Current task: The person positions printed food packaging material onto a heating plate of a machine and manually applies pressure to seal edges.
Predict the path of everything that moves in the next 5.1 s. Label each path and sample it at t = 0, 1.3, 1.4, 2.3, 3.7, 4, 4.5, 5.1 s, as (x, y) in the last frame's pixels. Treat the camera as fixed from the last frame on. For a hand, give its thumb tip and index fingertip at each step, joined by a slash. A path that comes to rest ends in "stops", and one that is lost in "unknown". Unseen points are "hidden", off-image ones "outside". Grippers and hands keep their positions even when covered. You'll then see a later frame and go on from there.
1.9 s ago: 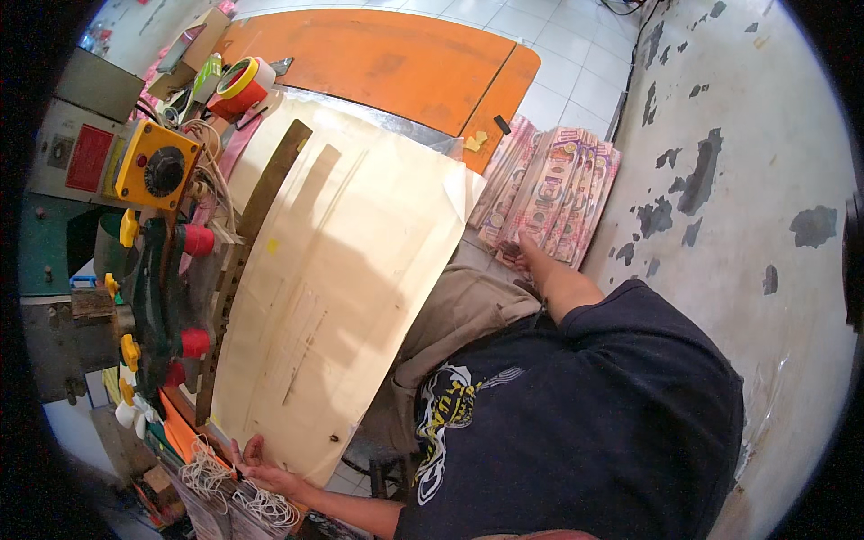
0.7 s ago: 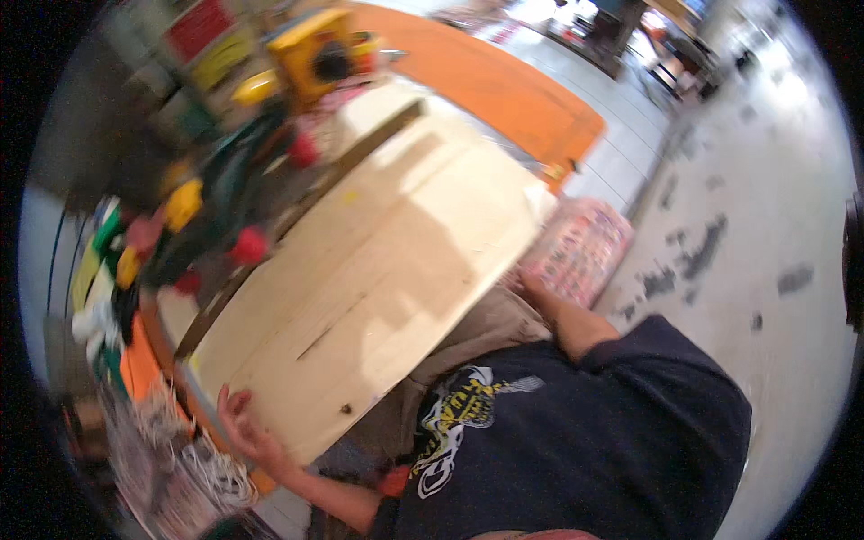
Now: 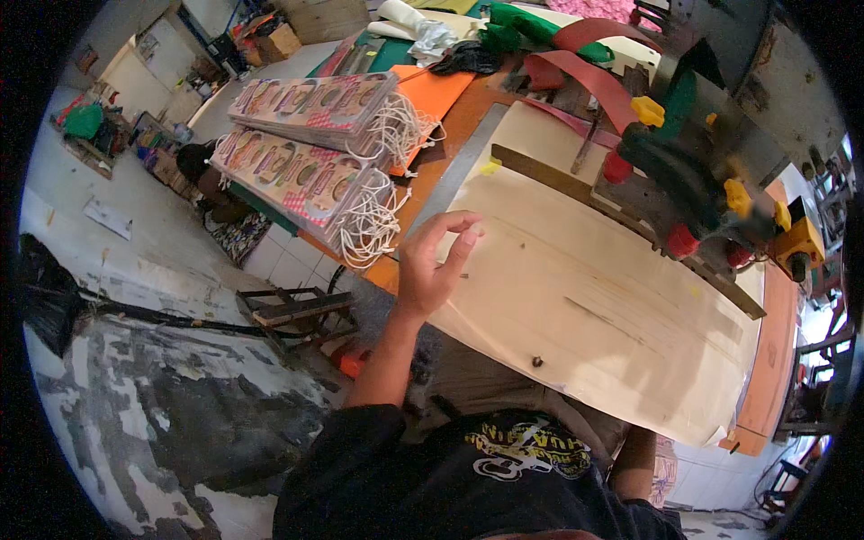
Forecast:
printed Mahsuri packaging strip in clear plastic: (288, 173) (294, 168) (291, 168) (287, 216) (223, 173) (277, 155) (354, 139) (291, 121)
left hand: (471, 231)/(472, 216) (335, 206)/(325, 195) (331, 207)/(323, 197) (345, 275)/(329, 265) (298, 252)/(270, 216) (381, 270)/(343, 217) (443, 272)/(422, 228) (339, 262)/(323, 228)
right hand: (660, 360)/(662, 354) (644, 367)/(643, 356) (638, 370)/(636, 359) (544, 439)/(541, 416) (538, 433)/(536, 403) (533, 457)/(508, 420) (556, 383)/(544, 370) (558, 385)/(546, 368)

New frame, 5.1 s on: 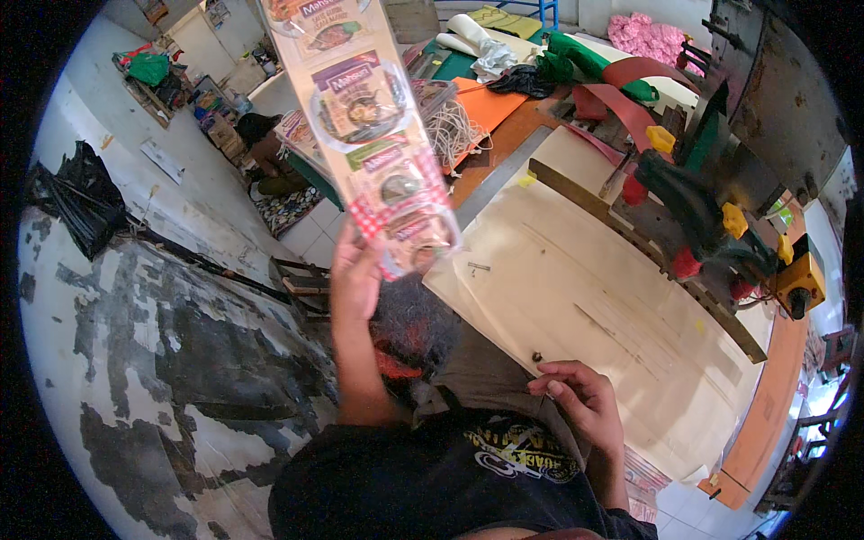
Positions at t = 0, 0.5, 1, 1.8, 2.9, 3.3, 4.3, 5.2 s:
printed Mahsuri packaging strip in clear plastic: (359, 108) (355, 172) (486, 323) (615, 385) (632, 310) (632, 320) (636, 307) (640, 307)
left hand: (377, 235)/(368, 205) (316, 249)/(330, 255) (362, 277)/(354, 288) (500, 242)/(471, 231) (470, 210)/(469, 190) (456, 207)/(457, 192) (528, 212)/(529, 202) (513, 200)/(517, 187)
right hand: (553, 385)/(545, 368) (565, 385)/(555, 365) (736, 391)/(696, 332) (749, 422)/(732, 421) (725, 414)/(728, 409) (734, 407)/(728, 400) (742, 384)/(733, 396) (736, 383)/(743, 384)

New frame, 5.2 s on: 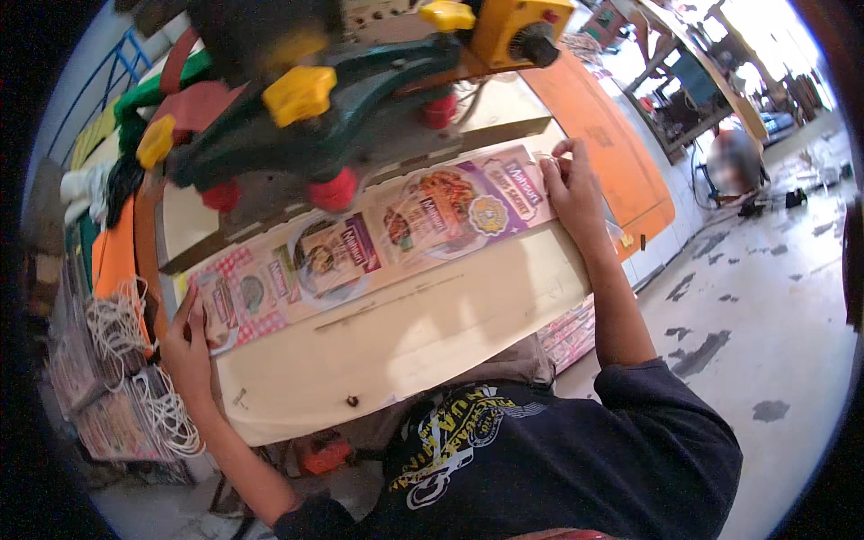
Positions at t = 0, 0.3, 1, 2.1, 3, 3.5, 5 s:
right hand: (545, 163)/(554, 156) (537, 172)/(531, 158) (527, 171)/(528, 166) (531, 168)/(529, 161) (531, 166)/(530, 158) (537, 161)/(536, 158) (532, 167)/(531, 161)

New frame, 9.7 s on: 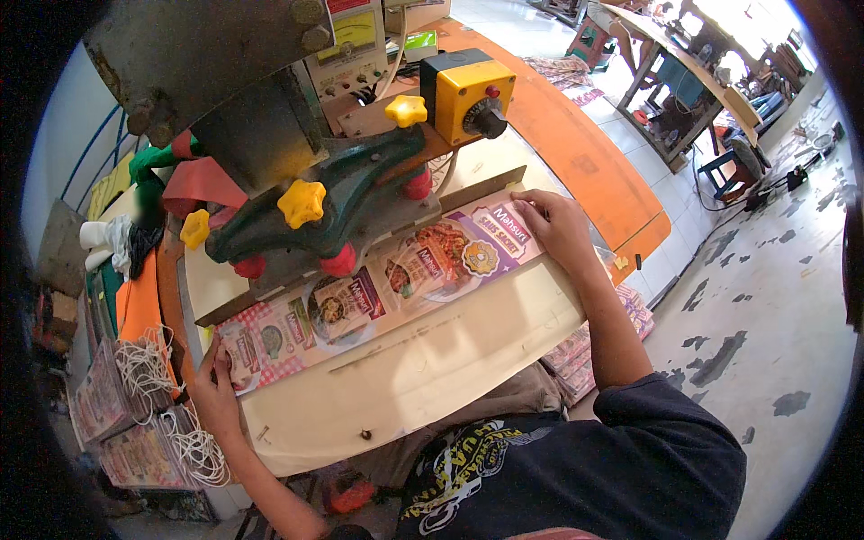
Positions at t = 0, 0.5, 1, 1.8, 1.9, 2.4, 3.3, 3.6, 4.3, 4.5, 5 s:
left hand: (217, 352)/(213, 337) (218, 355)/(212, 337) (218, 356)/(214, 337) (221, 362)/(217, 354) (230, 364)/(223, 351) (230, 364)/(229, 353) (255, 360)/(242, 341) (250, 359)/(241, 348) (234, 367)/(230, 363) stops
right hand: (521, 206)/(518, 200) (521, 207)/(519, 200) (521, 208)/(524, 206) (525, 208)/(538, 213) (529, 204)/(542, 214) (565, 181)/(573, 202) (563, 179)/(575, 202) (559, 180)/(573, 202) (543, 195)/(558, 208) (529, 206)/(541, 212) (529, 206)/(542, 213)

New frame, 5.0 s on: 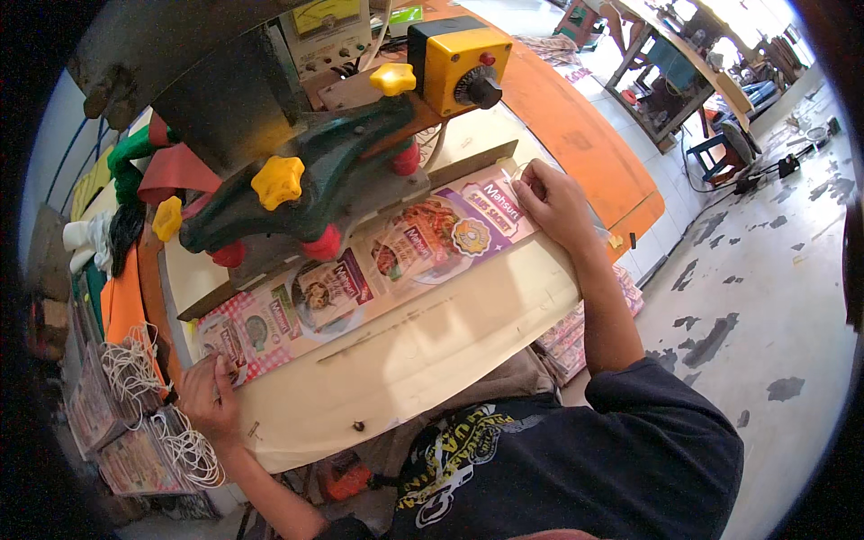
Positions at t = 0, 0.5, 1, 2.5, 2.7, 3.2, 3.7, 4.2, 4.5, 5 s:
left hand: (217, 363)/(218, 362) (247, 383)/(235, 365) (264, 385)/(243, 361) (263, 382)/(244, 360) (262, 382)/(243, 360) (261, 384)/(244, 359) (263, 383)/(245, 361) (262, 383)/(231, 354) (266, 380)/(233, 351) (267, 379)/(230, 349)
right hand: (519, 182)/(532, 189) (521, 195)/(521, 185) (518, 216)/(514, 203) stops

